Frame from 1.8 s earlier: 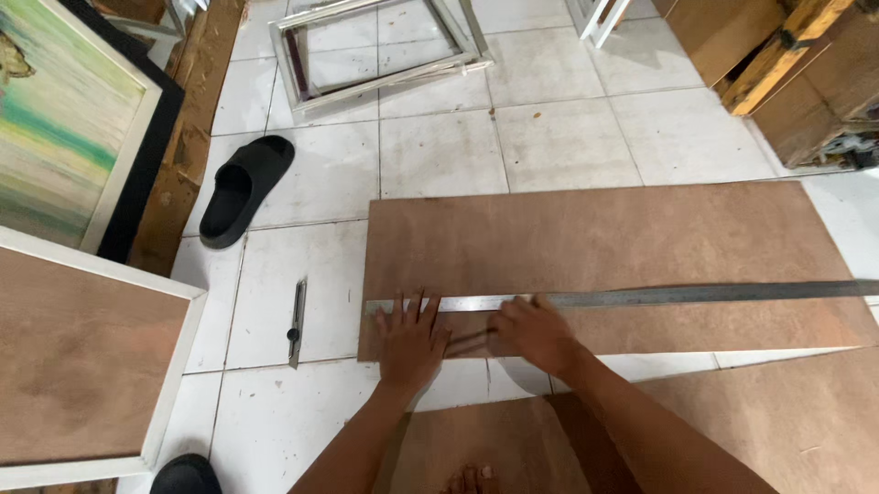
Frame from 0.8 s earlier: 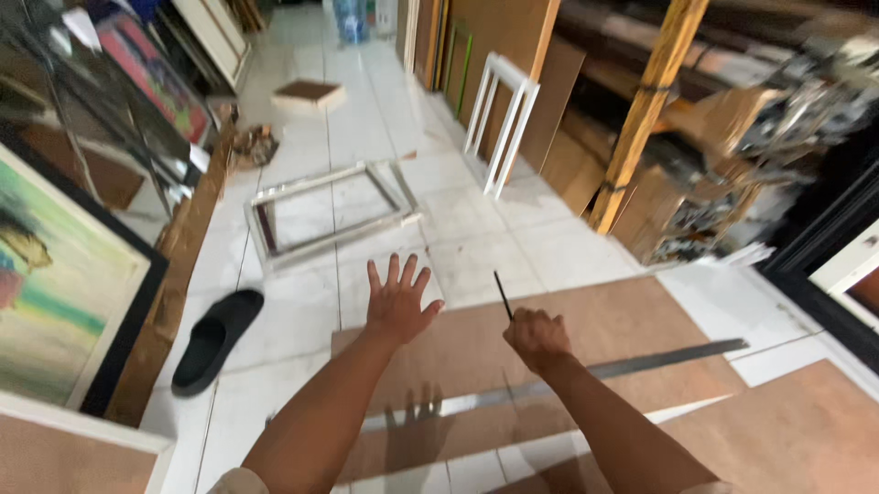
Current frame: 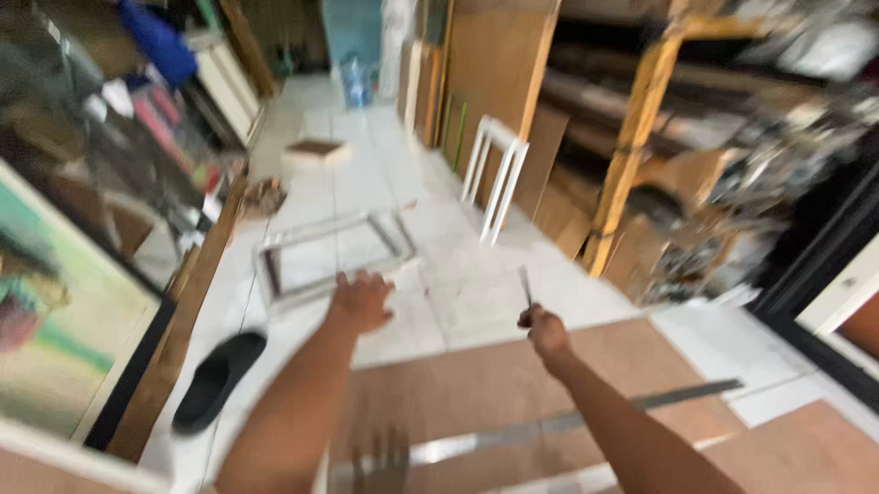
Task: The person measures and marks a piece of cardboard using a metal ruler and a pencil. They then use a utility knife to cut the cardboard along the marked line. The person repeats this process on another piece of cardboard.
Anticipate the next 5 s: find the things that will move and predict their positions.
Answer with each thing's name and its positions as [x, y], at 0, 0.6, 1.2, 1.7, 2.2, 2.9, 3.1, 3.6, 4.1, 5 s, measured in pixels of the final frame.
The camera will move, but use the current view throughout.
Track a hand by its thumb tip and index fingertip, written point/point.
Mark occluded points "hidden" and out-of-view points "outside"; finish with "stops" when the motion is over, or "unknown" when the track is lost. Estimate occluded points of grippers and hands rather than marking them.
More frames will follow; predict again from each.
long metal ruler: [543, 427] [543, 422] [546, 442] [551, 446] stops
black pencil: [527, 294] [519, 451] [515, 479] [515, 491] [523, 489] [510, 438] [485, 438] [486, 446] [477, 448] [477, 450]
left hand: [392, 314]/[389, 288] [373, 491]/[359, 460] outside outside stops
right hand: [538, 307]/[519, 320] [504, 438]/[502, 426] [490, 471]/[503, 458] [488, 474]/[500, 458] [496, 479]/[506, 460] [471, 425]/[472, 426] [450, 428]/[450, 433] [456, 434]/[461, 451] [447, 449]/[462, 462] [449, 450]/[463, 460]

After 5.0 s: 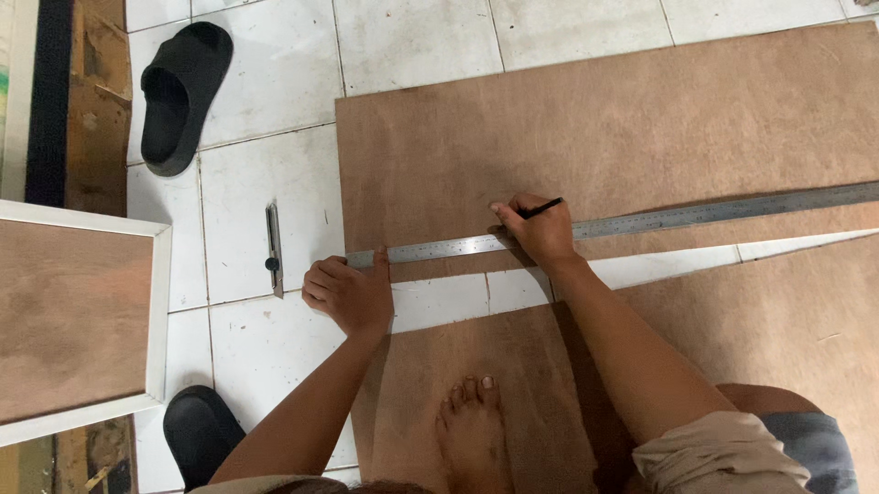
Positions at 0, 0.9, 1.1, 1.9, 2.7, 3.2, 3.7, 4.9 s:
long metal ruler: [641, 222] [647, 221] [647, 220] [618, 165] [593, 106] [591, 107] [580, 110] [583, 112]
black pencil: [534, 211] [584, 188] [642, 216] [645, 195] [626, 124] [511, 87] [492, 97] [493, 95]
brown rectangular cardboard sheet: [625, 154] [625, 154] [622, 153] [608, 186] [594, 184] stops
left hand: [383, 252]/[342, 266] [384, 251]/[342, 266] [417, 287]/[385, 249] [434, 258]/[395, 218] [365, 160]/[322, 180] stops
right hand: [496, 208]/[513, 220] [540, 165]/[527, 171] [614, 212]/[608, 207] [627, 182]/[621, 163] [611, 117]/[609, 99] [482, 87]/[477, 94] [465, 103]/[474, 123] [461, 98]/[471, 122]

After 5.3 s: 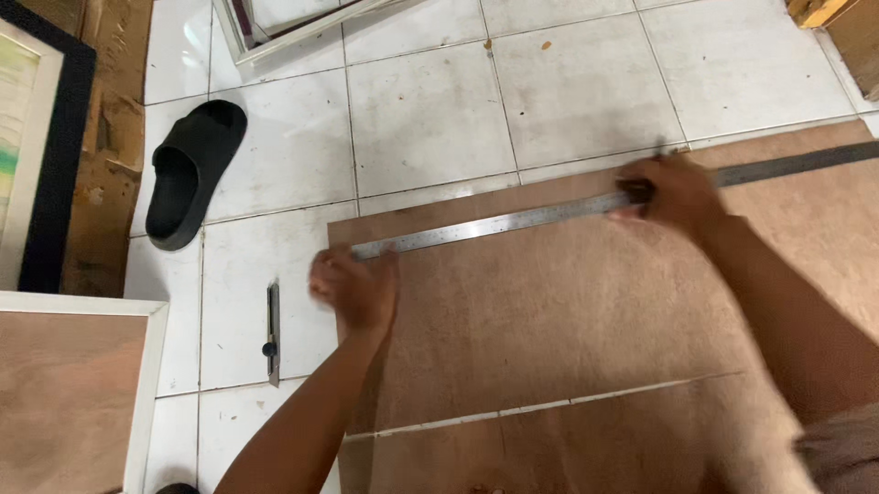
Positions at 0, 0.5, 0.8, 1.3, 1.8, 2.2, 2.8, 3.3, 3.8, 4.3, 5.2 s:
long metal ruler: [611, 202] [568, 225] [491, 210] [471, 264] [461, 297] [472, 293] [471, 275] [464, 268] [467, 264] stops
black pencil: [640, 195] [597, 227] [509, 212] [500, 245] [592, 279] stops
utility knife: [272, 335] [272, 335] [272, 335] [366, 317] [450, 301] [510, 289] [546, 257] [515, 266] [487, 353] [495, 416] [497, 429]
left hand: [386, 252]/[334, 254] [445, 261]/[434, 233] [442, 258]/[430, 229] [307, 322]/[275, 293] [398, 288]/[405, 281] [475, 323]/[471, 308] [490, 321]/[489, 272] [491, 316]/[478, 273] [468, 281]/[463, 235] [469, 272]/[460, 225] [471, 269]/[462, 223]
right hand: [614, 194]/[605, 179] [581, 250]/[585, 222] [488, 226]/[492, 208] [492, 255]/[490, 234] [426, 314]/[431, 319] [504, 304]/[487, 310] [539, 277]/[532, 254] [537, 310]/[520, 264] [474, 384]/[501, 334] [468, 443]/[505, 390] [485, 437]/[508, 408]

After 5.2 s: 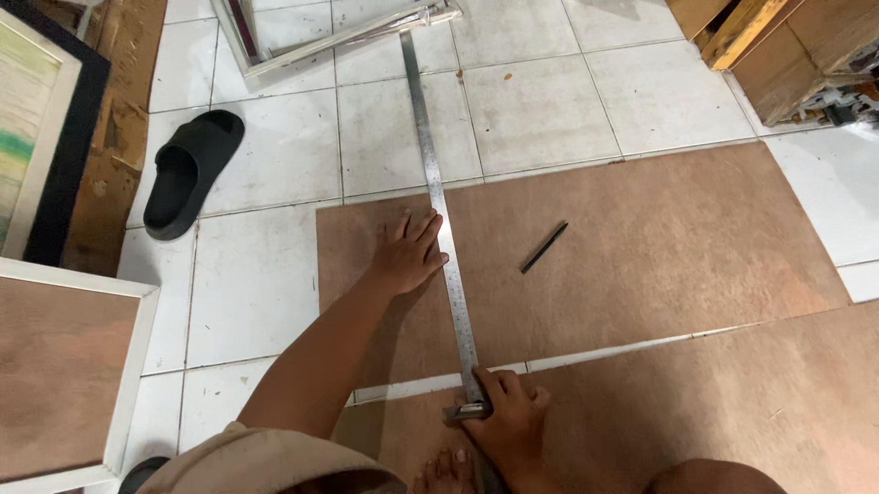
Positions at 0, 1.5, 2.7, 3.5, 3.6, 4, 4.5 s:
left hand: [447, 254]/[439, 216] [451, 265]/[439, 215] [450, 265]/[434, 215] [449, 268]/[435, 218] [450, 268]/[435, 217] [451, 275]/[434, 216] [452, 291]/[434, 217]
right hand: [457, 397]/[477, 369] [447, 412]/[470, 376] [448, 411]/[470, 381] [443, 419]/[472, 388] [443, 419]/[473, 388] [443, 413]/[471, 384] [441, 411]/[472, 388]

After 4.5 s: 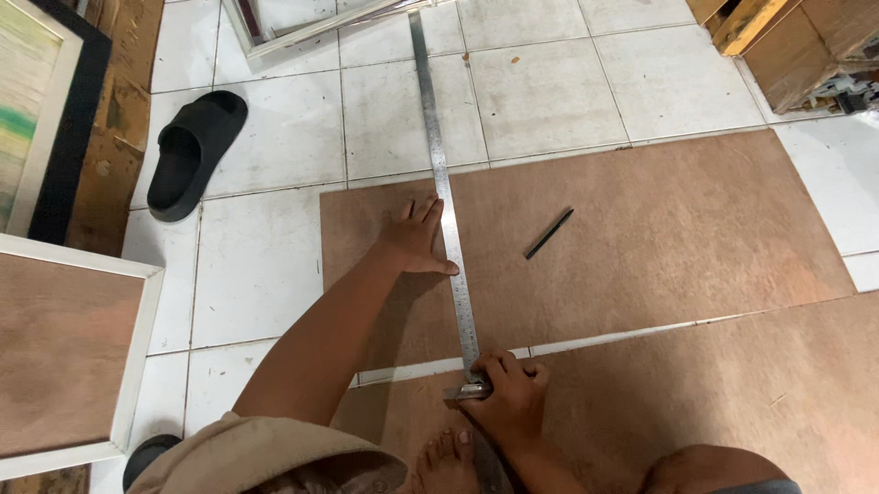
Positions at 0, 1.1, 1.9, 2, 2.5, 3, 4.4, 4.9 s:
long metal ruler: [449, 226] [449, 216] [451, 220] [451, 218] [452, 215] [453, 222] [461, 258] [454, 261]
utility knife: [468, 391] [473, 206] [456, 203] [457, 201] [466, 232] [474, 273] [489, 374] [516, 380]
left hand: [459, 275]/[441, 201] [465, 279]/[444, 203] [464, 279]/[442, 215] [467, 278]/[445, 211] [469, 283]/[446, 205] [455, 264]/[450, 202] [471, 294]/[452, 221] [466, 299]/[466, 243]
right hand: [446, 393]/[478, 371] [463, 188]/[457, 209] [443, 192]/[451, 211] [445, 194]/[453, 211] [457, 230]/[467, 250] [470, 272]/[478, 290] [472, 376]/[487, 383] [512, 353]/[492, 403]

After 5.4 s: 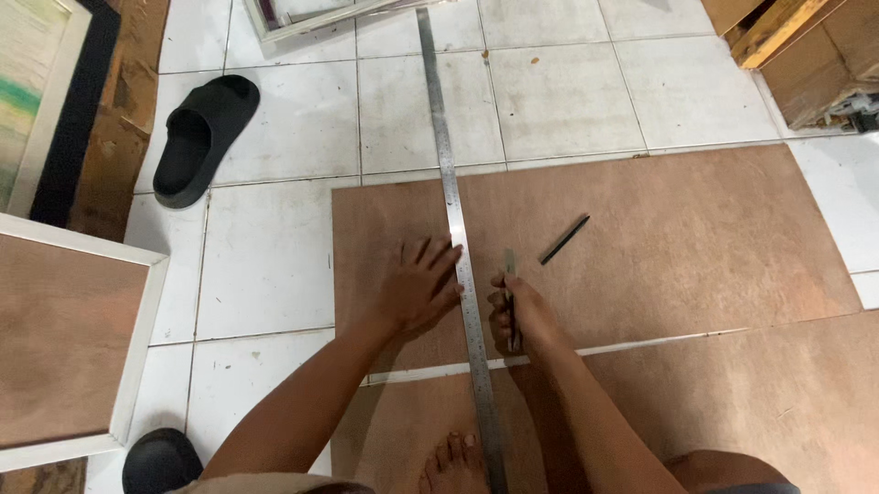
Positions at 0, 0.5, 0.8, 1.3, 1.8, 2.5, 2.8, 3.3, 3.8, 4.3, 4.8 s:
long metal ruler: [457, 233] [460, 243] [460, 243] [460, 243] [460, 243] [460, 243] [461, 243] [457, 205] stops
utility knife: [511, 298] [516, 298] [517, 298] [511, 304] [513, 305] [516, 316] [519, 291] [484, 199] [471, 193] [489, 184] [486, 181]
left hand: [462, 286]/[461, 247] [455, 280]/[444, 246] [457, 280]/[444, 246] [456, 280]/[443, 249] [456, 279]/[444, 249] [454, 281]/[445, 247] [470, 295]/[476, 259] [452, 252]/[443, 208] [452, 322]/[442, 257] [468, 322]/[460, 266] [477, 361]/[469, 287]
right hand: [500, 271]/[489, 287] [514, 283]/[506, 304] [503, 290]/[495, 311] [513, 301]/[494, 322] [513, 306]/[495, 325] [516, 310]/[521, 304] [505, 286]/[519, 287] [476, 183]/[472, 205] [466, 193]/[475, 208] [484, 187]/[496, 199] [481, 182]/[493, 195]

